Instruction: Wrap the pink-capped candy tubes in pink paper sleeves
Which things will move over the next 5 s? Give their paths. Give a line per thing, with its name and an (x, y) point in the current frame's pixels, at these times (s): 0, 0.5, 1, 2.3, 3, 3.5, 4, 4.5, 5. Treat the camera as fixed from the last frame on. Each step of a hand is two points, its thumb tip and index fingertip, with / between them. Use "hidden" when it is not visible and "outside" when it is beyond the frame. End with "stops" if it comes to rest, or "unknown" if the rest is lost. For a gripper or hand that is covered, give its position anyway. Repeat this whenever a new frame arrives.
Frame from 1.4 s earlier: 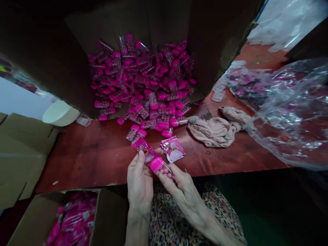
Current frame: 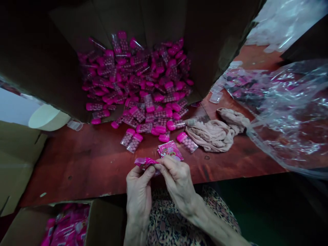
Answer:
pink printed sleeve: (147, 163) (136, 159) (133, 156) (143, 167) (143, 166) (145, 168) stops
pink-capped candy tube: (176, 125) (176, 125) (175, 121) (168, 153) (164, 166) (167, 159) (168, 162) (165, 173) (177, 171)
left hand: (156, 165)/(151, 163) (135, 154)/(134, 157) (132, 155)/(130, 155) (140, 162)/(142, 160) (135, 160)/(145, 158) (149, 163)/(152, 157) (140, 163)/(149, 162) (146, 164)/(148, 162) (146, 162)/(151, 163)
right hand: (158, 161)/(153, 169) (177, 129)/(170, 123) (174, 127)/(175, 122) (149, 158)/(155, 155) (149, 175)/(157, 172) (153, 165)/(160, 164) (155, 167)/(154, 161) (153, 185)/(150, 161) (160, 169)/(162, 168)

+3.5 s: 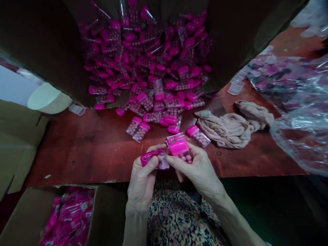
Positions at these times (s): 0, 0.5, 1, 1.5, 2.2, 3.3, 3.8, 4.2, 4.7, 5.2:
pink printed sleeve: (155, 159) (154, 161) (152, 160) (156, 161) (154, 161) (161, 159) (160, 158) (160, 159) (163, 158) (159, 150)
pink-capped candy tube: (181, 152) (182, 155) (176, 166) (192, 166) (185, 164) (183, 168) (181, 172) (182, 176) (183, 173) (173, 171)
left hand: (159, 154)/(162, 148) (149, 154)/(160, 153) (156, 155)/(158, 153) (155, 153)/(160, 155) (156, 155)/(158, 156) (171, 160)/(153, 147) (180, 165)/(174, 155) (178, 168)/(172, 166) (180, 167)/(175, 163) (167, 161)/(169, 159)
right hand: (165, 157)/(172, 156) (166, 159)/(165, 153) (163, 178)/(159, 152) (172, 162)/(175, 161) (174, 166)/(179, 168) (168, 177)/(175, 178) (167, 184)/(170, 148) (170, 185)/(182, 144) (166, 182)/(187, 138) (171, 182)/(168, 161)

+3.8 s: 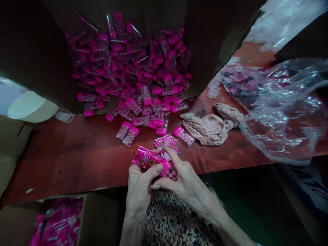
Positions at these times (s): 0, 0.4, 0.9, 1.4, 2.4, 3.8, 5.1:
pink printed sleeve: (147, 159) (147, 160) (149, 159) (145, 151) (146, 153) (138, 153) (135, 153)
pink-capped candy tube: (168, 170) (168, 174) (169, 171) (160, 170) (157, 173) (150, 168) (148, 170)
left hand: (165, 164)/(161, 155) (163, 166)/(159, 166) (164, 165)/(161, 162) (152, 160)/(155, 158) (149, 159)/(158, 160) (138, 160)/(150, 156) (143, 162)/(148, 157)
right hand: (155, 183)/(157, 149) (157, 184)/(168, 145) (154, 181)/(172, 138) (157, 180)/(156, 161) (152, 178)/(147, 174) (150, 171)/(152, 181) (151, 169)/(147, 183)

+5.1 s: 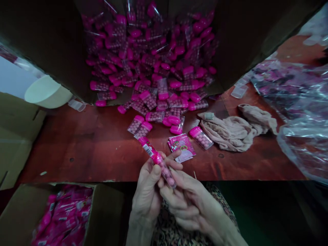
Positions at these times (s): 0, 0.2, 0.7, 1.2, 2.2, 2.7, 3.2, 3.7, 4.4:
pink printed sleeve: (151, 151) (154, 148) (162, 147) (162, 148) (161, 148) (156, 143) (153, 144) (151, 149) (150, 147)
pink-capped candy tube: (165, 171) (158, 170) (166, 172) (163, 171) (160, 172) (158, 164) (167, 158) (160, 163) (157, 162)
left hand: (160, 162)/(164, 157) (160, 159)/(159, 155) (163, 159)/(167, 154) (162, 161)/(165, 153) (156, 160)/(160, 155) (155, 156)/(158, 155) (157, 157)/(156, 153) (150, 163)/(154, 158) (144, 158)/(147, 156)
right hand: (168, 171)/(164, 185) (172, 165)/(167, 164) (178, 163)/(169, 161) (177, 158)/(171, 166) (171, 167)/(161, 162) (170, 173)/(163, 178) (167, 166)/(164, 155) (159, 166)/(160, 158) (158, 169)/(157, 155)

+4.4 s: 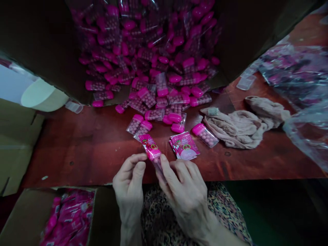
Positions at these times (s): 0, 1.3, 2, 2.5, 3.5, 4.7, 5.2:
pink printed sleeve: (150, 148) (149, 153) (149, 158) (146, 156) (148, 148) (153, 149) (160, 148)
pink-capped candy tube: (158, 164) (162, 172) (166, 175) (163, 177) (161, 166) (161, 171) (159, 171)
left hand: (144, 160)/(147, 158) (145, 154)/(164, 150) (152, 164)/(163, 153) (143, 165)/(156, 151) (155, 166)/(156, 156) (157, 162)/(159, 153) (163, 163)/(157, 154)
right hand: (159, 171)/(158, 156) (167, 178)/(159, 168) (164, 181)/(158, 172) (160, 181)/(157, 154) (166, 162)/(160, 152) (166, 164)/(160, 148) (175, 167)/(166, 155)

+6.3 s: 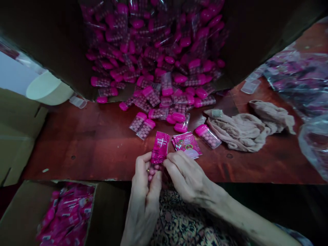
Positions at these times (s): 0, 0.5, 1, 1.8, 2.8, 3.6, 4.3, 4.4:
pink printed sleeve: (160, 148) (153, 145) (154, 145) (146, 152) hidden (148, 149) (153, 147) (152, 148)
pink-capped candy tube: (154, 169) (153, 166) (153, 167) (151, 170) (151, 165) (155, 177) (158, 175) (157, 175)
left hand: (162, 167)/(156, 153) (158, 161)/(148, 150) (157, 164)/(150, 151) (150, 167)/(149, 158) unknown
right hand: (169, 170)/(160, 167) (167, 169)/(160, 172) (164, 163)/(158, 164) (154, 166)/(145, 156) (159, 167)/(152, 154) (164, 164)/(154, 163) (162, 164)/(156, 160) (162, 163)/(157, 160)

